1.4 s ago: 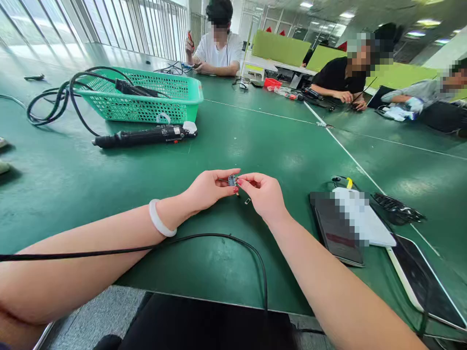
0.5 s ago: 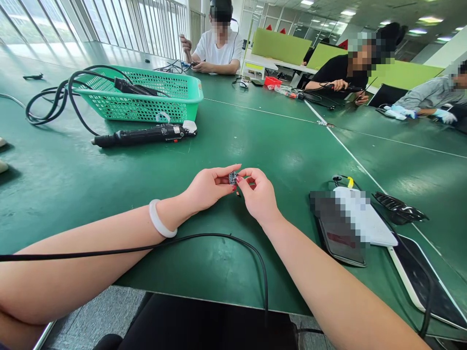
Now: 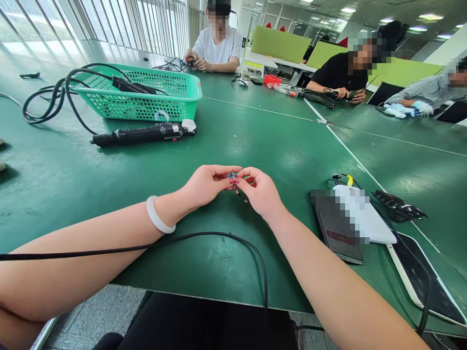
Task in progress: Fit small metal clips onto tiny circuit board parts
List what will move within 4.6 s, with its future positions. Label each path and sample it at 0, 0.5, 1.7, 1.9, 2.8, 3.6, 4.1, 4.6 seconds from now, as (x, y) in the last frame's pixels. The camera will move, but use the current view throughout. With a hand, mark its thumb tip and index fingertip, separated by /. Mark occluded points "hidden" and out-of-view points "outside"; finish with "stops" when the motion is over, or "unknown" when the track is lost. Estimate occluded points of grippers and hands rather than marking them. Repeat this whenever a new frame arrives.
left hand: (238, 180)/(241, 168) (234, 178)/(237, 174) (230, 181)/(237, 175) (230, 179)/(236, 174) (235, 189)/(236, 182) (233, 179)/(234, 177) (232, 179)/(236, 174) (238, 181)/(238, 180)
right hand: (236, 178)/(236, 180) (251, 186)/(249, 189) (242, 190)/(240, 189) (243, 191)/(239, 194) (241, 185)/(237, 187) (246, 179)/(234, 174) (243, 186)/(239, 189) (238, 181)/(236, 182)

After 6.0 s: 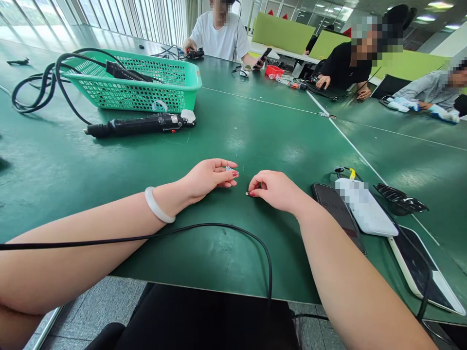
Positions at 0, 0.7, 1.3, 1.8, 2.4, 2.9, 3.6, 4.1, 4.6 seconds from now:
tiny circuit board part: (230, 169) (230, 171) (232, 172) (234, 177) stops
small silver metal clip: (248, 193) (245, 178) (243, 181) (241, 176) stops
left hand: (238, 173)/(238, 169) (238, 174)/(239, 170) (240, 176)/(237, 171) (240, 182)/(238, 175) (241, 187)/(240, 177) (240, 187)/(241, 178) (243, 181)/(241, 175) stops
right hand: (251, 191)/(251, 195) (249, 177)/(245, 182) (249, 180)/(246, 183) (248, 175)/(244, 178) (244, 180)/(240, 183) (245, 180)/(240, 184) (245, 177)/(240, 180) (244, 178)/(240, 181) (240, 185)/(239, 178)

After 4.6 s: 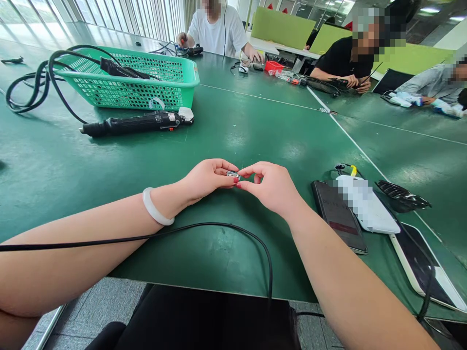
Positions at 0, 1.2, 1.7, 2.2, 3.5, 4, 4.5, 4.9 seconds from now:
tiny circuit board part: (232, 175) (235, 182) (234, 182) (235, 176) (212, 164) (174, 166) (138, 168) (115, 169)
small silver metal clip: (236, 175) (237, 182) (237, 181) (239, 176) hidden hidden hidden (124, 175)
left hand: (239, 180)/(239, 173) (238, 180)/(236, 179) (239, 179)/(235, 178) (237, 181)/(243, 171) (226, 168)/(227, 168) unknown
right hand: (238, 183)/(238, 177) (238, 184)/(236, 181) (236, 184)/(237, 181) (241, 180)/(240, 176) (227, 176)/(226, 168) (244, 167)/(243, 163) (247, 166)/(245, 165) (245, 167)/(243, 168)

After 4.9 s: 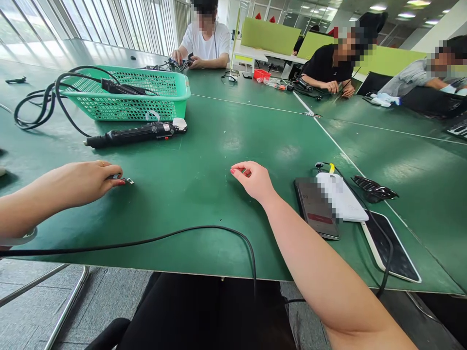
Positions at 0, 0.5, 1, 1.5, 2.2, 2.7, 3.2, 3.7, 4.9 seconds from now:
tiny circuit board part: (118, 177) (107, 167) (210, 155) (210, 164) (218, 172) (220, 175) (223, 176) (222, 178) (210, 164)
small silver metal clip: (129, 181) (224, 186) stops
left hand: (124, 182)/(120, 178) (120, 169)/(126, 160) (219, 150)/(224, 152) (214, 161)/(219, 156) (219, 183)/(226, 165) (226, 178)/(233, 169) (225, 177)/(232, 168) (223, 186)/(233, 170) (216, 168)/(219, 160)
right hand: (232, 170)/(231, 171) (232, 171)/(231, 172) (236, 171)/(232, 172) (224, 184)/(220, 184) (231, 177)/(228, 182) (228, 176)/(226, 181) (228, 175)/(227, 179) (229, 177)/(229, 183) (228, 175)/(225, 173)

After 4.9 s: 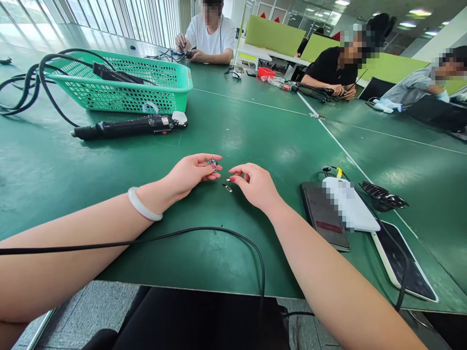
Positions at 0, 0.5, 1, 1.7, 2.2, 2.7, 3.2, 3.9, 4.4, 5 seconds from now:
tiny circuit board part: (212, 163) (218, 171) (226, 181) (223, 173) (223, 172) (219, 170) (220, 174) (222, 185) (221, 174) (219, 168)
tiny black and copper piece: (225, 183) (225, 183) (225, 183) (225, 183) (225, 183) (225, 183) (225, 183) (225, 183) (225, 183) (224, 170)
left hand: (219, 167)/(223, 159) (221, 172)/(225, 166) (228, 180)/(235, 180) (223, 175)/(232, 169) (221, 172)/(230, 166) (218, 169)/(224, 164) (221, 170)/(227, 168) (227, 180)/(229, 183) (219, 172)/(225, 171) (217, 168)/(223, 161)
right hand: (232, 176)/(229, 174) (238, 175)/(234, 179) (234, 172)/(225, 177) (236, 173)/(224, 172) (238, 173)/(228, 166) (230, 178)/(228, 183) (238, 173)/(233, 179) (230, 176)/(222, 185) (236, 170)/(229, 172) (231, 171)/(227, 174)

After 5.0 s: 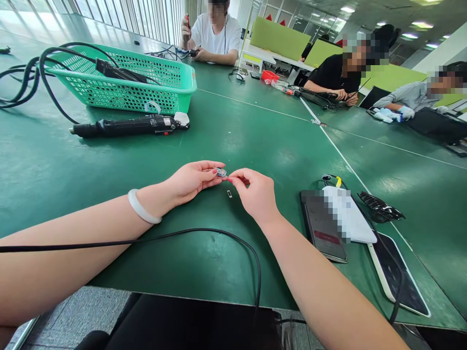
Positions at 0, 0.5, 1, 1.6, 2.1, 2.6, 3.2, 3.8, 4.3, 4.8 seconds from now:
tiny circuit board part: (220, 173) (223, 175) (225, 176) (224, 178) (223, 179) (224, 180) (225, 180) (226, 187) stops
left hand: (218, 173)/(224, 166) (224, 177)/(225, 172) (223, 178)/(228, 172) (222, 178)/(226, 173) (223, 180)/(226, 174) (223, 183)/(227, 176) (223, 185)/(228, 176) (229, 192)/(232, 183) stops
right hand: (232, 177)/(228, 180) (230, 176)/(225, 180) (236, 176)/(234, 171) (234, 191)/(231, 195) (239, 192)/(235, 196) (238, 194)/(235, 198) (241, 198)/(239, 199) (240, 185)/(236, 190) (236, 187)/(232, 191) (233, 192)/(233, 183)

